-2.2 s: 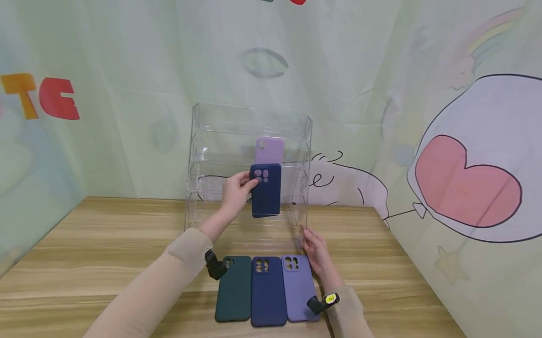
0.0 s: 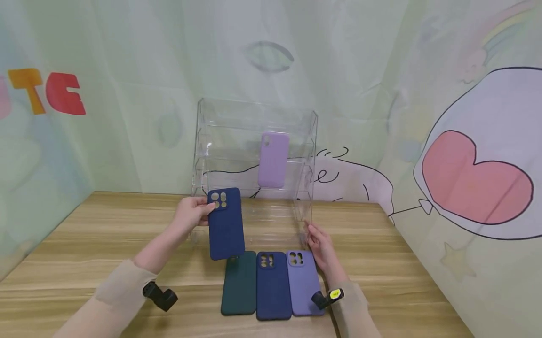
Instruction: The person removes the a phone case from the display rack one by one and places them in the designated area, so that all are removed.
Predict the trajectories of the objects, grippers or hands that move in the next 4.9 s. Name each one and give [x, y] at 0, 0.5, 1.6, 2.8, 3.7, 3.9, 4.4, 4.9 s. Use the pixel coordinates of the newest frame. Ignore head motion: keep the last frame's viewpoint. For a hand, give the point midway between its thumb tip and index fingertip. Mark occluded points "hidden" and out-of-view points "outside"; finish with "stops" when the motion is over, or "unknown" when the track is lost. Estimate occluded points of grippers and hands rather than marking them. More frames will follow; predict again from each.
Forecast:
dark blue phone case: [226, 223] [216, 249] [204, 277] [206, 281] stops
left hand: [204, 203] [200, 224] [192, 253] [192, 254] [190, 257] [189, 257] [195, 239] [215, 201]

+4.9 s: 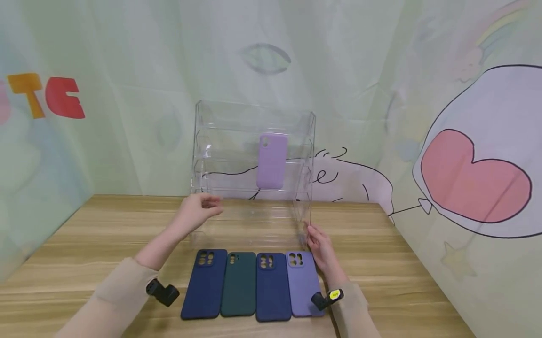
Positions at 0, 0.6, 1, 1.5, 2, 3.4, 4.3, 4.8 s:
lilac pink phone case: [272, 161] [272, 161] [272, 161] [272, 161] [272, 161] [268, 161] [247, 161] [224, 176]
left hand: [214, 203] [233, 168] [242, 154] [249, 144] [251, 141] [248, 147] [222, 148] [198, 161]

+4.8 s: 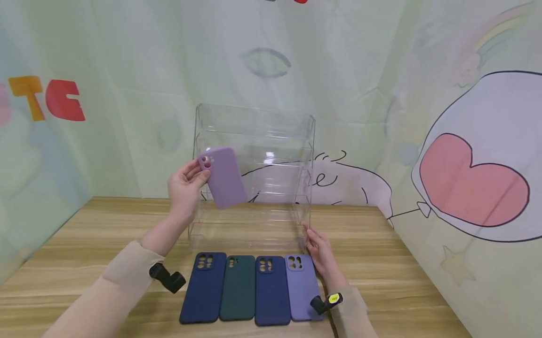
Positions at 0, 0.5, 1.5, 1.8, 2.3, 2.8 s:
lilac pink phone case: [224, 178] [205, 194] [177, 248] [176, 263] [170, 280] [170, 283]
left hand: [198, 164] [179, 180] [160, 224] [161, 238] [158, 253] [158, 257]

